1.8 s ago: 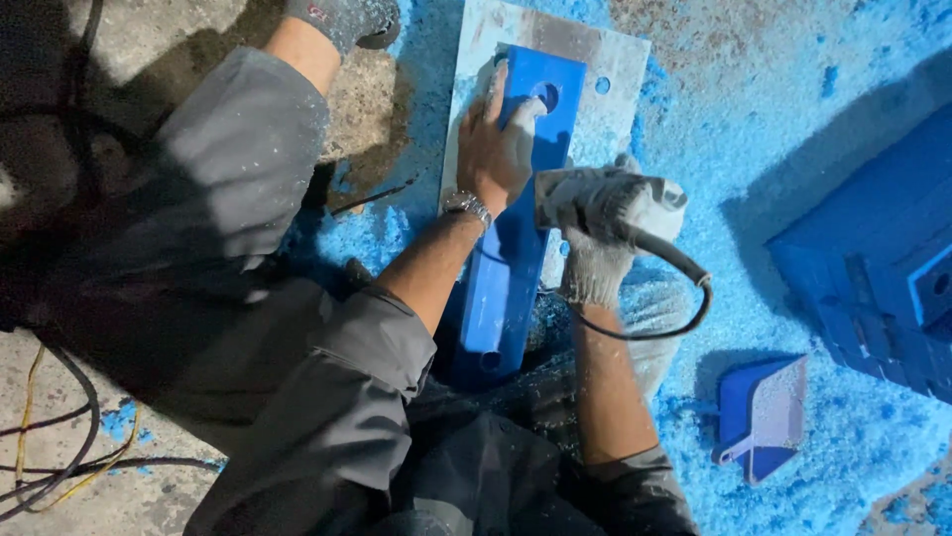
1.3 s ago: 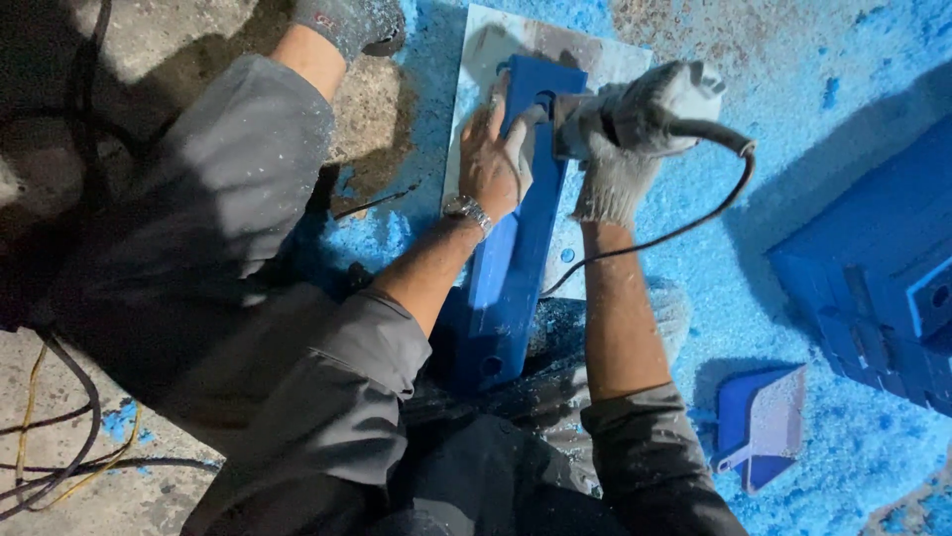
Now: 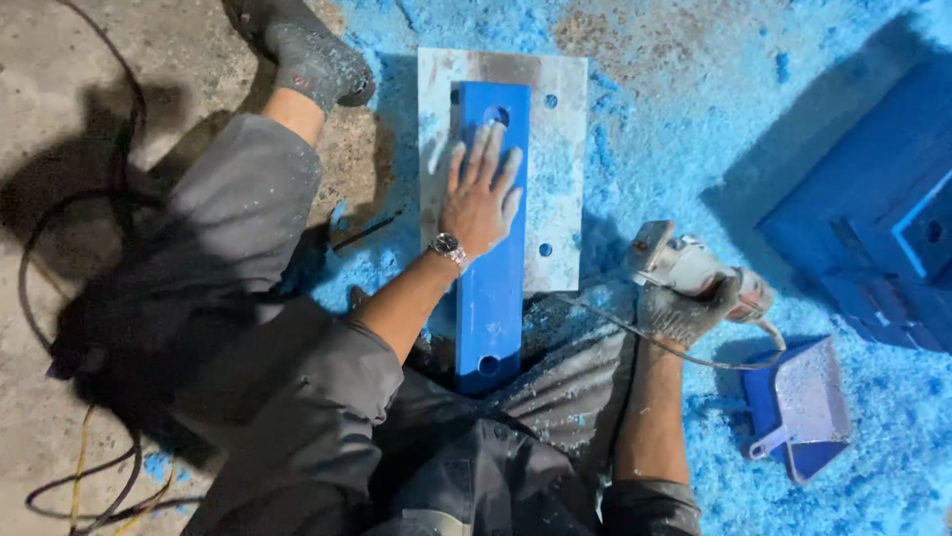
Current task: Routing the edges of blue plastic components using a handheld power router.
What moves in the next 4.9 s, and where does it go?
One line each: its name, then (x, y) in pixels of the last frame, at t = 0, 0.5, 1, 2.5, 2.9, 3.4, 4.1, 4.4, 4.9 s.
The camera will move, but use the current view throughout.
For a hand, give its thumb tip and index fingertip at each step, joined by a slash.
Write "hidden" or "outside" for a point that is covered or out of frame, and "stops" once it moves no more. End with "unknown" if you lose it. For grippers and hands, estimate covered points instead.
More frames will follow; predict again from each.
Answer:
handheld power router: (699, 274) (697, 254) (685, 247) (670, 229) (662, 229) (662, 225) (671, 236) (662, 233) (685, 292)
blue plastic bar with two holes: (491, 241) (505, 224) (489, 225) outside outside outside outside stops
left hand: (520, 190)/(517, 147) (528, 267)/(521, 225) (477, 333)/(458, 325) outside outside/(524, 13) outside outside (566, 80)/(572, 83) (604, 172)/(602, 180)
right hand: (734, 277)/(718, 264) (738, 252)/(714, 234) (715, 251)/(702, 242) (696, 232)/(687, 221) (687, 230)/(680, 217) (688, 227)/(682, 212) (693, 238)/(683, 223) (692, 236)/(683, 224) (711, 304)/(704, 291)

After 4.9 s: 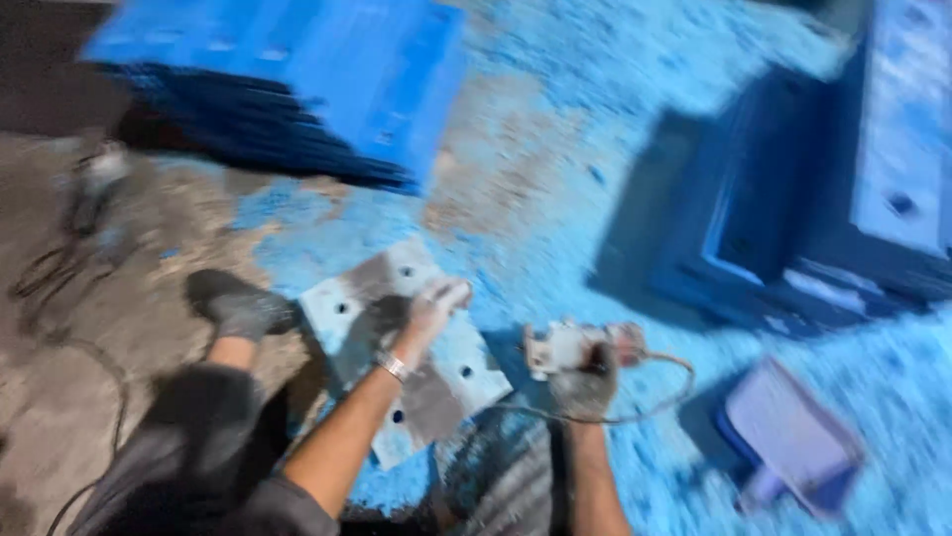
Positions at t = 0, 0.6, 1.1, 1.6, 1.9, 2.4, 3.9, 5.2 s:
handheld power router: (583, 348) (608, 341) (624, 343) (620, 338) (624, 338) (620, 323) (578, 345) (543, 335)
blue plastic bar with two holes: (762, 171) (762, 171) (780, 196) (802, 189) (796, 174) (773, 168) (385, 347) (364, 343)
left hand: (462, 289)/(469, 293) (724, 303)/(730, 278) (740, 313)/(733, 293) (770, 293)/(771, 267) (756, 292)/(758, 263) (729, 247)/(689, 225) (359, 412)/(346, 421) (387, 407)/(397, 405)
right hand: (608, 348)/(598, 340) (600, 333)/(593, 322) (606, 337)/(588, 318) (586, 337)/(569, 322) (592, 334)/(576, 319) (605, 319)/(595, 311) (591, 341)/(587, 338) (555, 325)/(548, 322)

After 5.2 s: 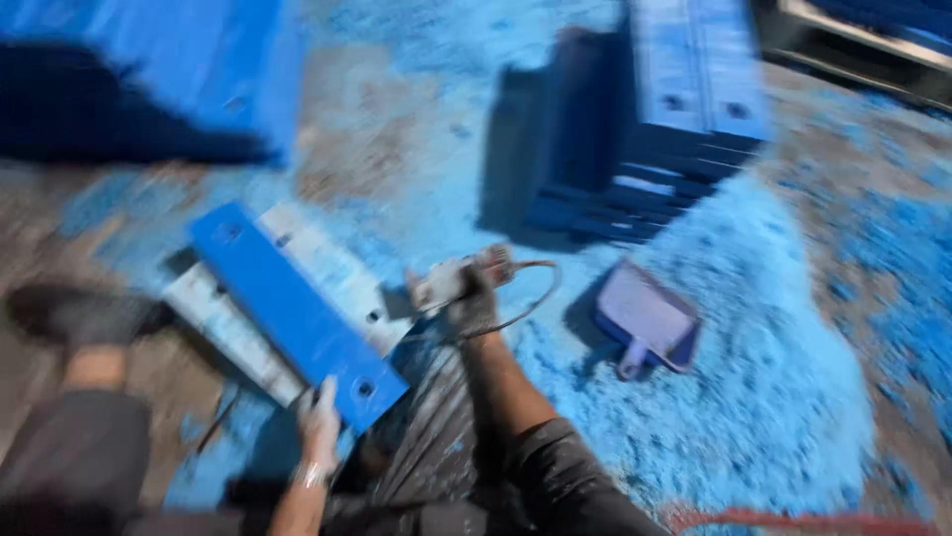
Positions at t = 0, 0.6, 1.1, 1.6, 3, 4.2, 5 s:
handheld power router: (461, 280) (482, 269) (488, 267) (484, 262) (521, 255) (513, 274) (507, 272)
blue plastic bar with two holes: (295, 316) (322, 294) stops
metal work plate with holes: (290, 305) (290, 305) (290, 305) (290, 305) (331, 302) (336, 299) (324, 307)
left hand: (330, 378)/(339, 378) (353, 357)/(359, 354) (313, 361)/(302, 365) (330, 371)/(292, 370) (344, 375)/(339, 385) (291, 365)/(291, 369) (299, 338)/(289, 328)
right hand: (469, 268)/(464, 268) (494, 258)/(485, 260) (502, 256)/(489, 254) (498, 252)/(486, 249) (538, 245)/(525, 245) (528, 268)/(515, 256) (516, 269)/(510, 251)

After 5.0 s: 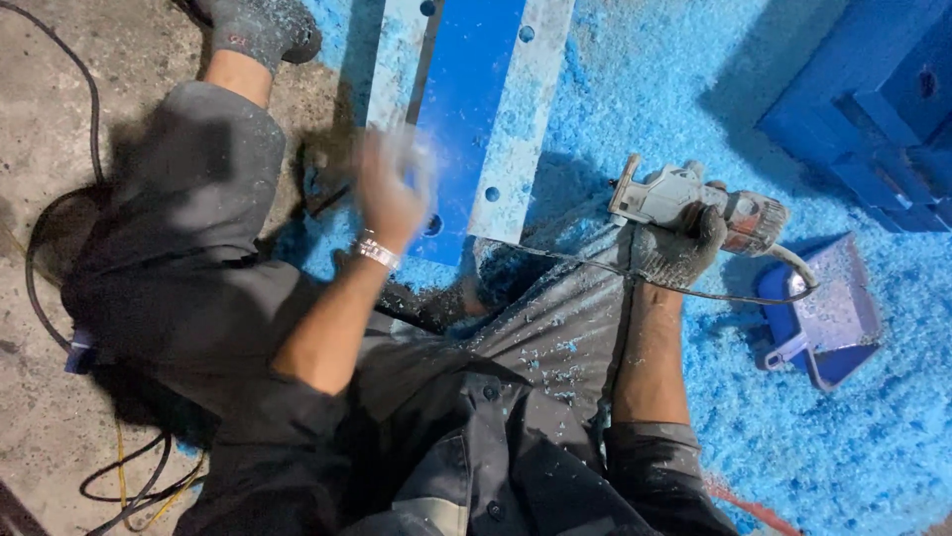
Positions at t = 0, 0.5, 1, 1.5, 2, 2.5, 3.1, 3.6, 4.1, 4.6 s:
handheld power router: (699, 208) (699, 213) (708, 222) (701, 211) (606, 188) (454, 141) (526, 35) (528, 14) (548, 60) (568, 81)
black router power cord: (625, 272) (639, 269) (659, 238) (616, 281) (539, 283) (418, 235) (411, 11) outside outside (407, 106)
left hand: (420, 153)/(413, 136) (569, 201)/(571, 198) (570, 173)/(581, 160) (522, 282)/(521, 276) (427, 292)/(437, 266) (315, 217)/(309, 215) outside unknown
right hand: (717, 215)/(721, 184) (722, 223)/(720, 194) (725, 225)/(724, 198) (723, 219)/(723, 191) (610, 197)/(615, 172) (446, 166)/(450, 141) (519, 53)/(524, 40) (493, 29)/outside (510, 68)/(552, 15) (524, 90)/(566, 45)

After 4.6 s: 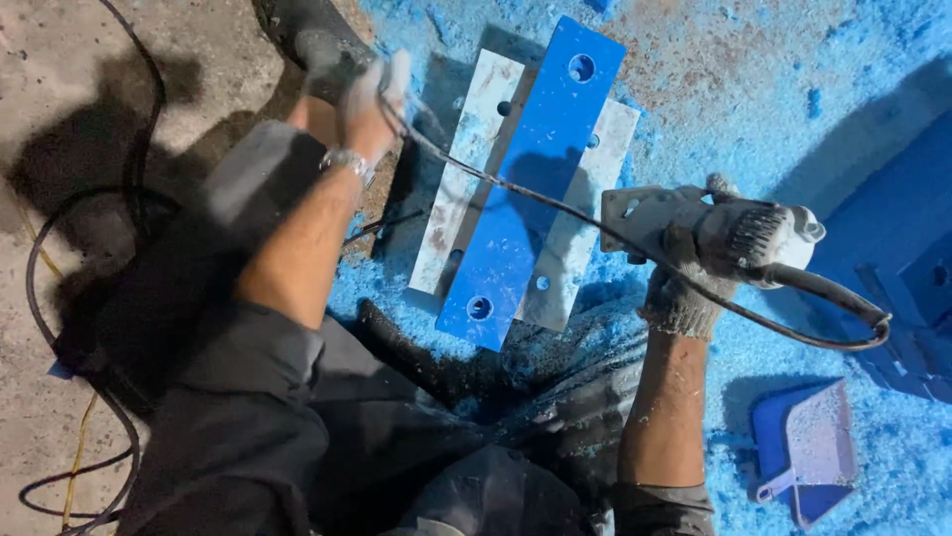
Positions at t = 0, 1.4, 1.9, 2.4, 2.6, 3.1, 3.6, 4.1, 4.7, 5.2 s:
handheld power router: (710, 232) (738, 390) (791, 369) (761, 372) (762, 370) (785, 383) (684, 272) (538, 235) (562, 185) (562, 185)
metal work plate with holes: (524, 191) (524, 191) (524, 191) (524, 191) (524, 191) (524, 191) (524, 191) (524, 191) (524, 191) (528, 222)
black router power cord: (513, 186) (632, 449) (617, 350) (556, 298) (546, 293) (533, 287) (419, 360) (367, 360) (389, 263) (404, 258)
left hand: (395, 87)/(395, 69) (711, 407)/(783, 404) (593, 381)/(585, 345) (465, 276)/(464, 262) (461, 263)/(460, 251) (448, 222)/(441, 213) (377, 194)/(384, 184) (386, 202)/(394, 184) (417, 116)/(436, 104) (456, 148)/(474, 158)
right hand: (668, 229)/(711, 197) (691, 388)/(741, 355) (744, 364)/(779, 352) (728, 363)/(747, 356) (717, 365)/(747, 356) (746, 333)/(775, 325) (649, 275)/(644, 264) (522, 258)/(510, 242) (623, 247)/(654, 221) (578, 210)/(566, 198)

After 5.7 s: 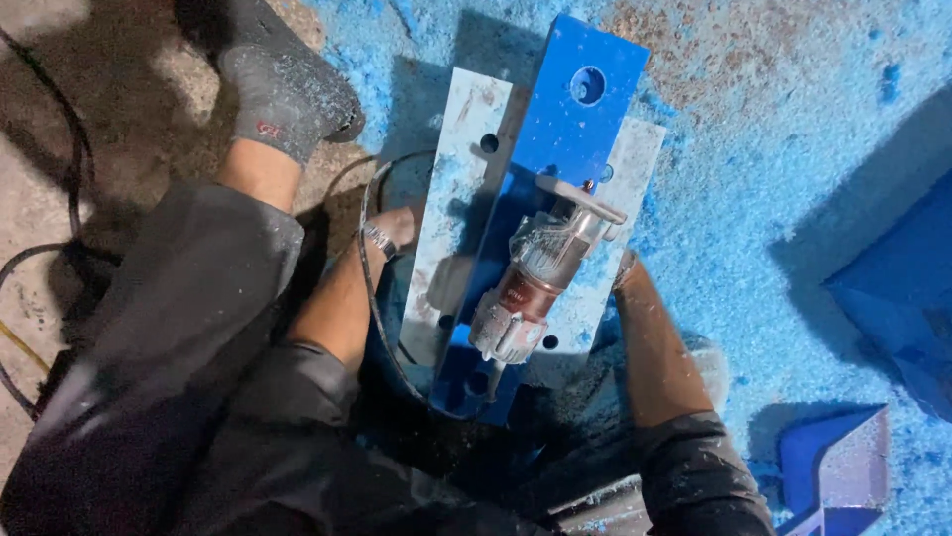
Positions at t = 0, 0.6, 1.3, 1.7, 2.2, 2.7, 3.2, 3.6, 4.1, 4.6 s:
metal work plate with holes: (530, 231) (539, 227) (552, 169) (548, 167) (536, 237) (536, 237) (536, 237) (536, 237) (520, 231) (522, 223)
black router power cord: (369, 283) (369, 283) (387, 311) (349, 403) outside outside (421, 530) (569, 443) (655, 381) (721, 293)
left hand: (433, 218)/(436, 220) (431, 236)/(426, 230) (367, 297)/(373, 304) (344, 357)/(323, 354) (316, 411)/(310, 412) (278, 436)/(286, 423) (397, 462)/(388, 451) (483, 416)/(490, 393) (499, 330)/(486, 329) (506, 303)/(506, 297)
right hand: (564, 216)/(553, 200) (594, 245)/(584, 227) (591, 235)/(584, 221) (648, 226)/(657, 212) (633, 303)/(645, 283) (611, 322)/(626, 314) (553, 468)/(565, 445) (639, 459)/(644, 428) (690, 439)/(726, 418) (734, 355)/(767, 324)

